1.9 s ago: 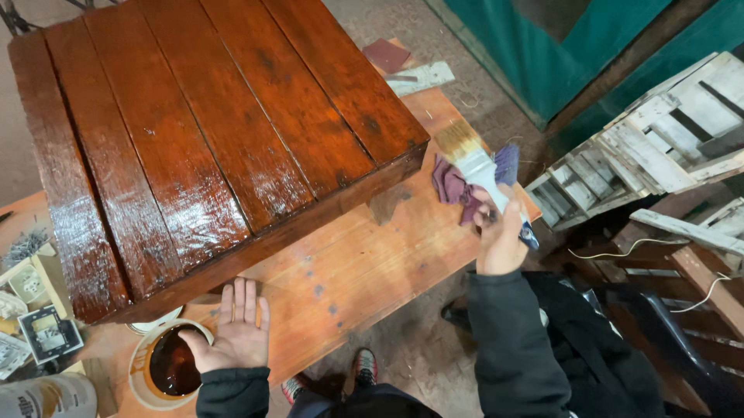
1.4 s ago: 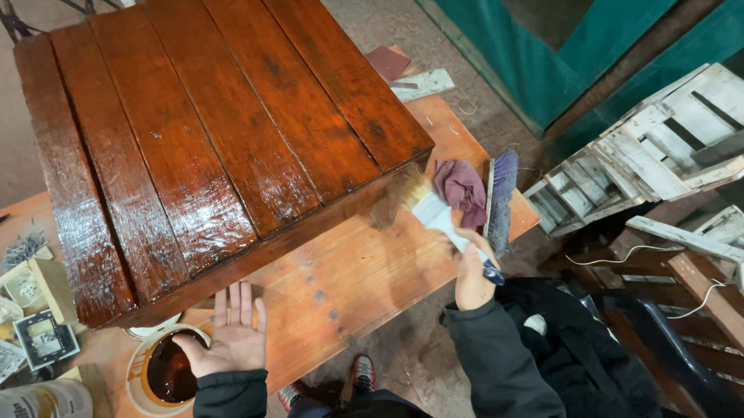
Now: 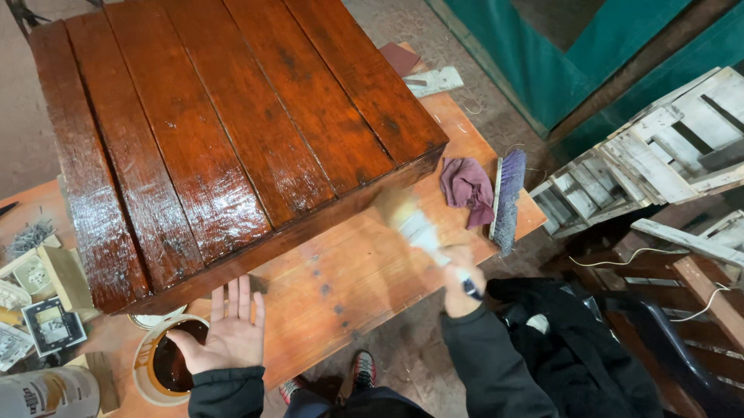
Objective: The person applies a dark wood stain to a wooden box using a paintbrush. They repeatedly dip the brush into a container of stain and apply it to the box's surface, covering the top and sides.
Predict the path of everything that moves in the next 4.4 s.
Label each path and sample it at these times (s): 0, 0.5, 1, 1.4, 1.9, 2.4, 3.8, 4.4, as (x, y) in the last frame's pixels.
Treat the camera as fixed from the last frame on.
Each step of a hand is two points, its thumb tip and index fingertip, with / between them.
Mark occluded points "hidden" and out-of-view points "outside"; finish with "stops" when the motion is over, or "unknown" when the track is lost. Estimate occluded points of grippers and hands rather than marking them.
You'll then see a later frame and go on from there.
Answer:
white-handled paintbrush: (425, 239) (422, 232) (404, 240) (432, 231) (414, 249) (392, 258) (394, 246) (339, 288)
left hand: (165, 334)/(220, 284) (166, 337)/(219, 285) (169, 335)/(222, 285) (165, 337)/(220, 285) (164, 337)/(218, 286) (163, 338)/(217, 286) (159, 343)/(214, 290) (157, 347)/(210, 292)
right hand: (447, 261)/(441, 255) (444, 258)/(433, 246) (413, 266)/(410, 255) (439, 266)/(437, 247) (424, 284)/(422, 267) (403, 294)/(400, 277) (410, 281)/(403, 263) (358, 309)/(347, 303)

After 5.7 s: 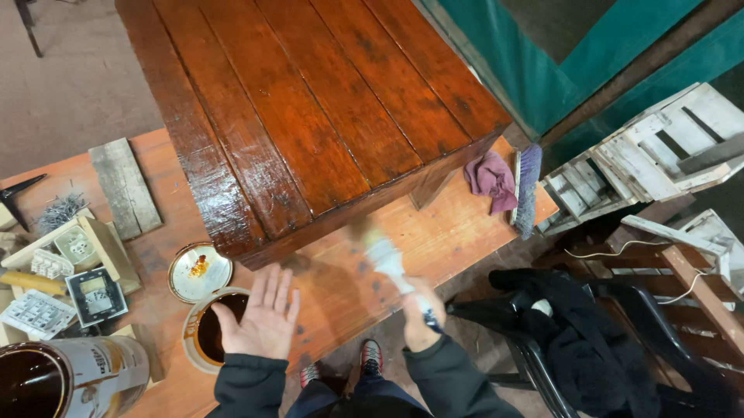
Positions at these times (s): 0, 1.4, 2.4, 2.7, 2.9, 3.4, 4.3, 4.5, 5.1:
white-handled paintbrush: (391, 264) (300, 310) (284, 329) (285, 328) (310, 320) (335, 305) (446, 230) (458, 224) (467, 228)
left hand: (210, 305)/(267, 269) (185, 287)/(250, 268) (161, 291)/(225, 271) (164, 291)/(228, 272) (165, 289)/(228, 268) (204, 302)/(263, 279) (255, 306)/(292, 273) (247, 309)/(284, 277) (256, 301)/(286, 267)
right hand: (412, 295)/(402, 281) (316, 341)/(305, 325) (295, 365)/(289, 349) (297, 360)/(290, 348) (316, 356)/(310, 339) (357, 339)/(350, 323) (476, 232)/(462, 236) (492, 220)/(471, 234) (504, 233)/(480, 239)

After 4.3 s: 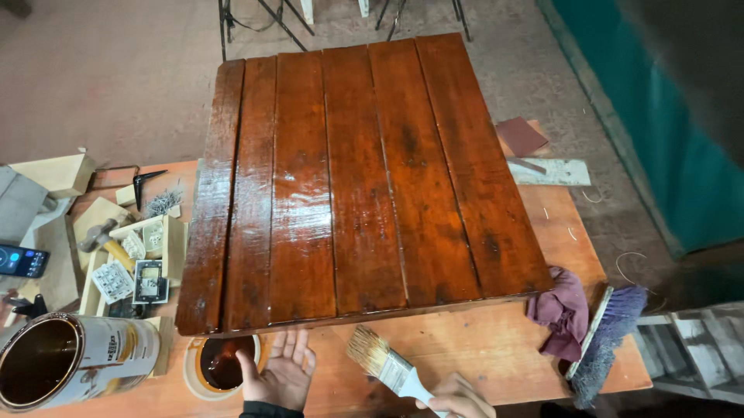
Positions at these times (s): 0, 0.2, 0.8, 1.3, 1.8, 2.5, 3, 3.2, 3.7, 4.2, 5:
white-handled paintbrush: (410, 384) (429, 383) (444, 390) (489, 355) (248, 262) (222, 192) (243, 223) (237, 270) (235, 307) (149, 220) (167, 275)
left hand: (235, 353)/(284, 332) (229, 353)/(279, 331) (233, 352)/(279, 325) (220, 348)/(272, 324) (229, 330)/(265, 327) (220, 328)/(268, 328) (210, 327)/(262, 327) (210, 328)/(258, 329) (207, 329)/(258, 328) stops
right hand: (441, 408)/(429, 400) (467, 404)/(445, 400) outside/(459, 409) (548, 404)/(525, 384) (261, 248)/(256, 263) (222, 181)/(236, 178) (248, 196)/(257, 199) (234, 228)/(257, 233) (241, 277)/(245, 290) (139, 208)/(165, 202) (167, 243)/(182, 246)

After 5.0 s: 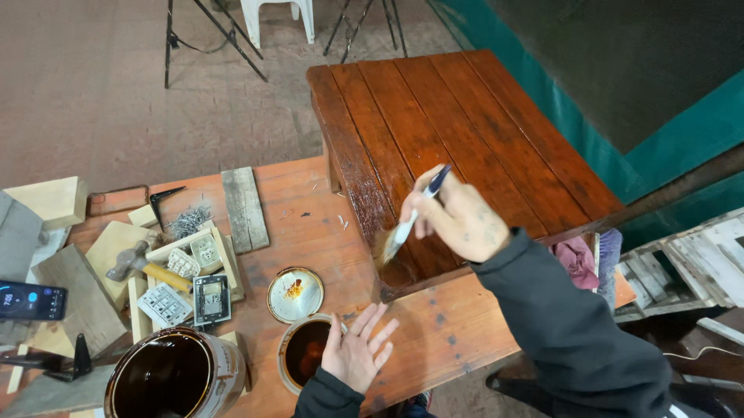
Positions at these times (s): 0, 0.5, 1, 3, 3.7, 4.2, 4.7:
white-handled paintbrush: (405, 228) (425, 223) (497, 323) (548, 288) (556, 290) (524, 303) (504, 309)
left hand: (335, 316)/(376, 306) (336, 316)/(377, 307) (332, 315)/(373, 306) outside (339, 315)/(362, 307) (340, 303)/(376, 298) (342, 301)/(379, 299)
right hand: (413, 196)/(411, 203) (436, 209)/(436, 207) (526, 347)/(517, 343) (570, 330)/(565, 329) (568, 329)/(561, 321) (541, 352)/(533, 347) (517, 356)/(504, 351)

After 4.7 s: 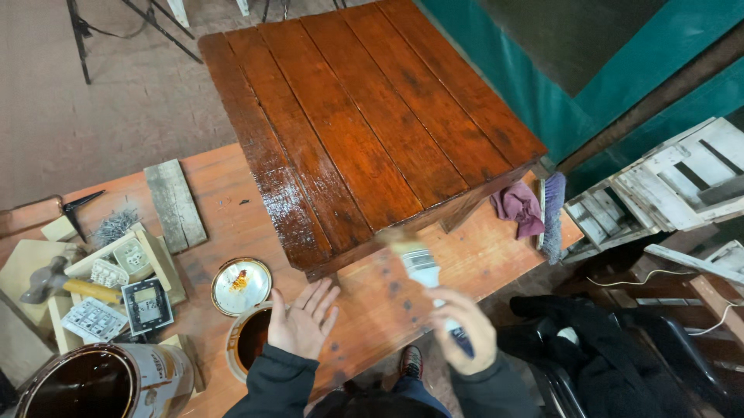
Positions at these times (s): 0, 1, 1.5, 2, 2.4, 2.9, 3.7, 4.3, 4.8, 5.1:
white-handled paintbrush: (427, 276) (407, 286) (368, 322) (443, 277) (521, 274) (548, 266) (327, 333) (247, 312) (254, 313) (279, 304)
left hand: (272, 291)/(319, 281) (268, 295)/(313, 285) (268, 293)/(312, 283) (271, 291)/(316, 284) (323, 281)/(360, 274) (397, 268)/(421, 266) outside/(242, 417) (267, 360)/(263, 359) stops
right hand: (440, 322)/(430, 319) (438, 315)/(441, 311) (404, 369)/(409, 363) (457, 313)/(451, 318) (562, 295)/(540, 287) (589, 266)/(575, 258) (348, 330)/(343, 326) (244, 297)/(248, 296) (256, 301)/(258, 296) (297, 273)/(300, 277)

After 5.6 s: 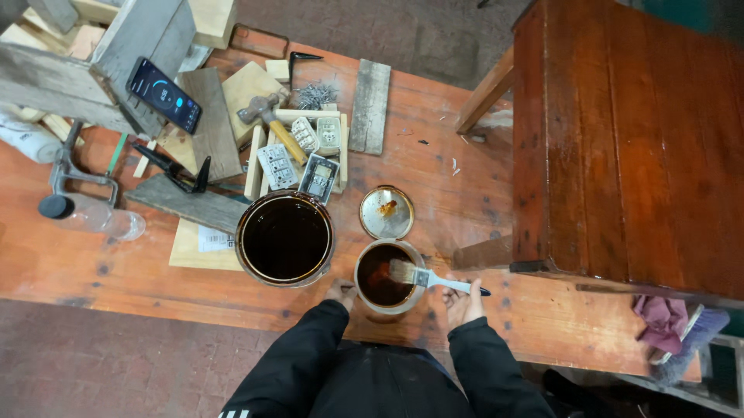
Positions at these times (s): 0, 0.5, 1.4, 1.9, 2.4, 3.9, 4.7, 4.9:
white-handled paintbrush: (432, 279) (434, 289) (432, 286) (443, 284) (507, 316) (676, 335) (687, 337) (676, 335)
left hand: (354, 284)/(352, 281) (358, 283)/(351, 284) (355, 280)/(348, 282) (357, 283)/(350, 284) (378, 286)/(381, 284) (428, 234)/(432, 246) (434, 237)/(442, 238) (434, 239)/(448, 241)
right hand: (480, 281)/(463, 282) (447, 299)/(451, 296) (435, 295)/(440, 284) (474, 293)/(473, 293) (537, 331)/(518, 318) (692, 375)/(669, 346) (699, 375)/(681, 352) (692, 373)/(672, 353)

